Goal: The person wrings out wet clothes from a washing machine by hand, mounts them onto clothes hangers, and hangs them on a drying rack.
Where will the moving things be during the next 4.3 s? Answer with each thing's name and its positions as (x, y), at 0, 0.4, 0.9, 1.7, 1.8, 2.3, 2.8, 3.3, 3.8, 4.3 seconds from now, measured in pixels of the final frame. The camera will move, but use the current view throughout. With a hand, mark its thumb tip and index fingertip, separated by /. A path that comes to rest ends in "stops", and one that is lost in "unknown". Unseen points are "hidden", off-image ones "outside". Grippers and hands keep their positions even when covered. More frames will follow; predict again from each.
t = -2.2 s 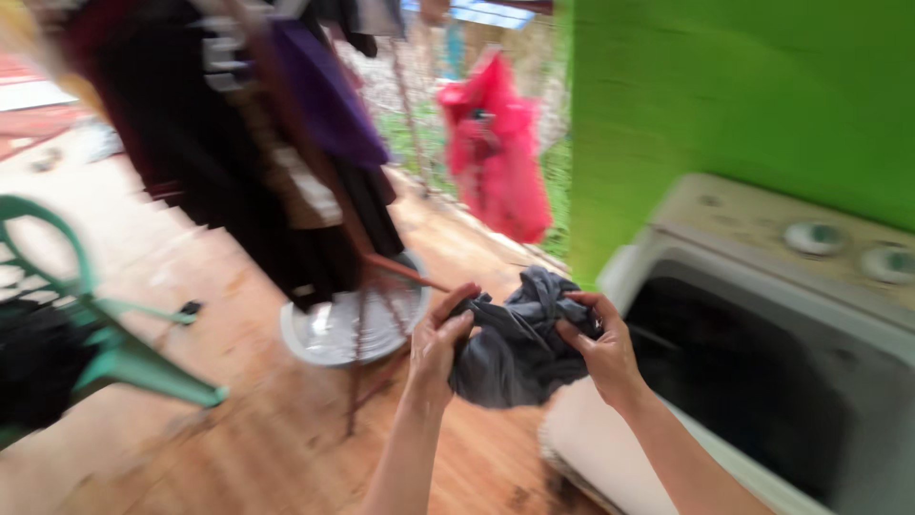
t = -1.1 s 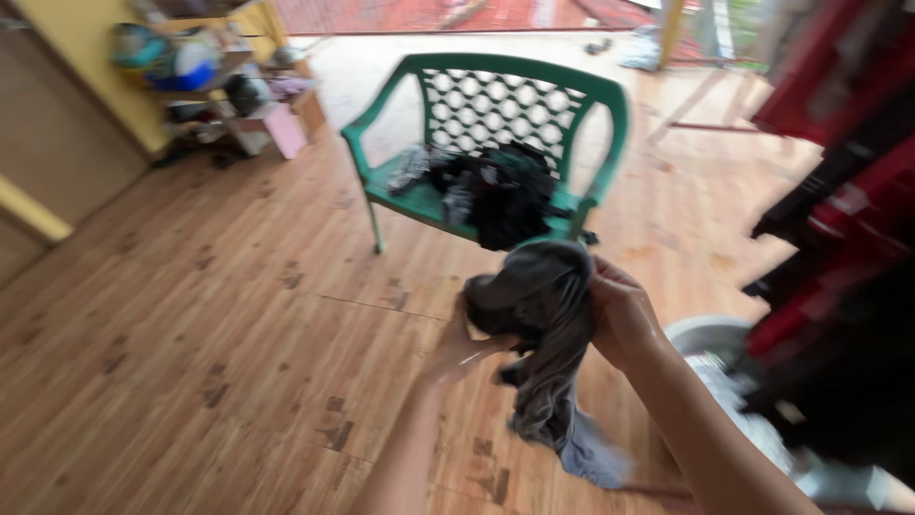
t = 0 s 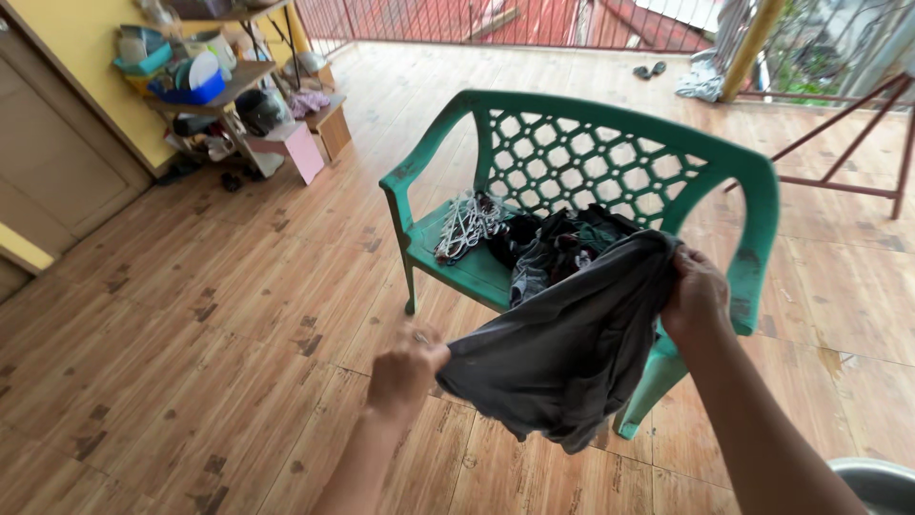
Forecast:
gray T-shirt: (565, 346) (513, 302) (428, 240) (405, 242) (404, 243) (411, 224) (442, 193) (496, 217) (488, 188) (435, 197)
dark red plastic hanger: hidden hidden hidden hidden hidden (529, 281) (581, 188) (551, 148) (562, 135) (542, 83)
left hand: (438, 356)/(438, 351) (414, 266)/(407, 252) (395, 226)/(396, 220) (383, 246)/(388, 238) (384, 249)/(389, 239) (389, 223)/(395, 216) (419, 152)/(423, 155) (483, 145)/(477, 142) (540, 120)/(541, 114) (517, 64)/(520, 56)
right hand: (680, 249)/(670, 246) (586, 246)/(580, 247) (508, 289)/(504, 290) (510, 295)/(511, 293) (507, 295)/(507, 294) (540, 287)/(533, 290) (616, 200)/(619, 209) (594, 167)/(595, 168) (603, 164)/(608, 159) (472, 221)/(486, 183)

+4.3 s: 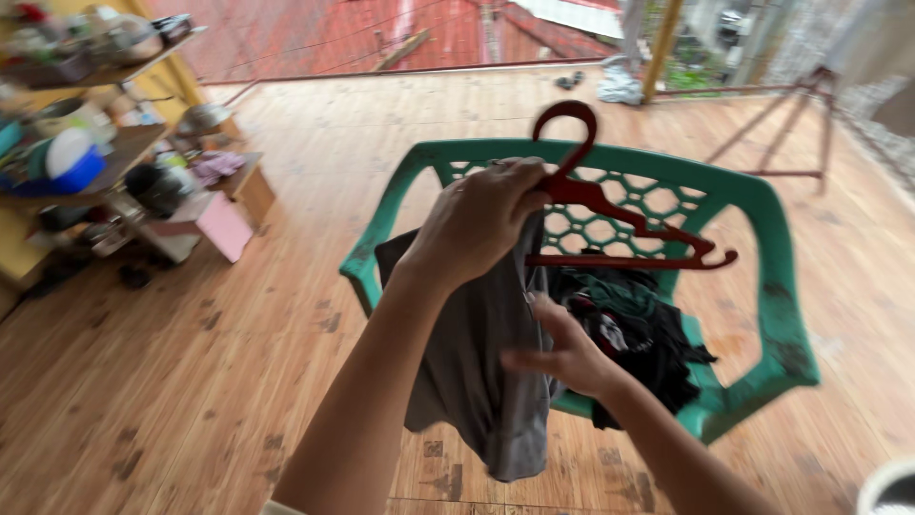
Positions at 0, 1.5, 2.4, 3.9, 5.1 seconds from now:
gray T-shirt: (479, 358) outside outside outside outside
dark red plastic hanger: (579, 207) outside outside outside outside
left hand: (547, 191)/(543, 177) outside outside outside outside
right hand: (509, 354)/(509, 299) outside outside outside outside

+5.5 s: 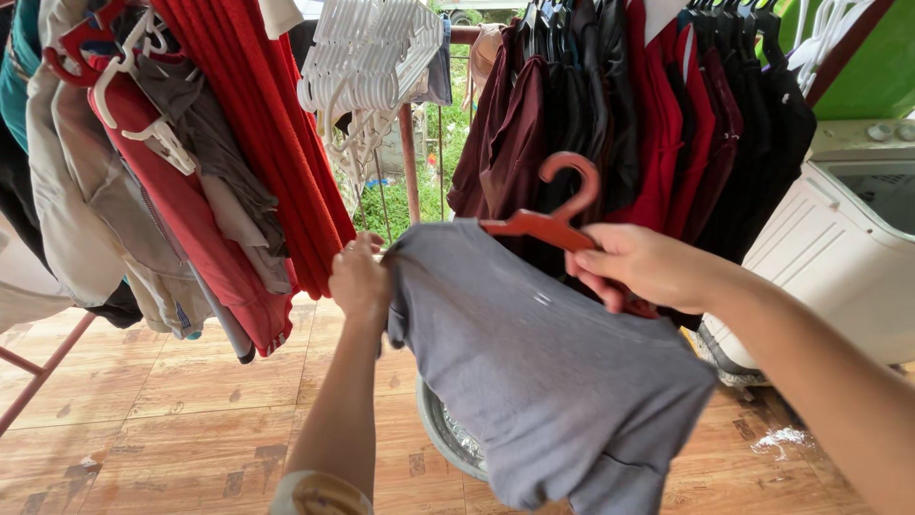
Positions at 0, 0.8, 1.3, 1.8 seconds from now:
gray T-shirt: (536, 369) (478, 242) (467, 209) (488, 220)
dark red plastic hanger: (555, 229) outside outside (515, 17)
left hand: (372, 257)/(377, 247) (471, 361)/(453, 339) (459, 320)/(426, 304) (506, 129)/(490, 139)
right hand: (572, 260)/(573, 279) (506, 12)/(507, 9) (506, 17)/(498, 16) (513, 40)/(509, 40)

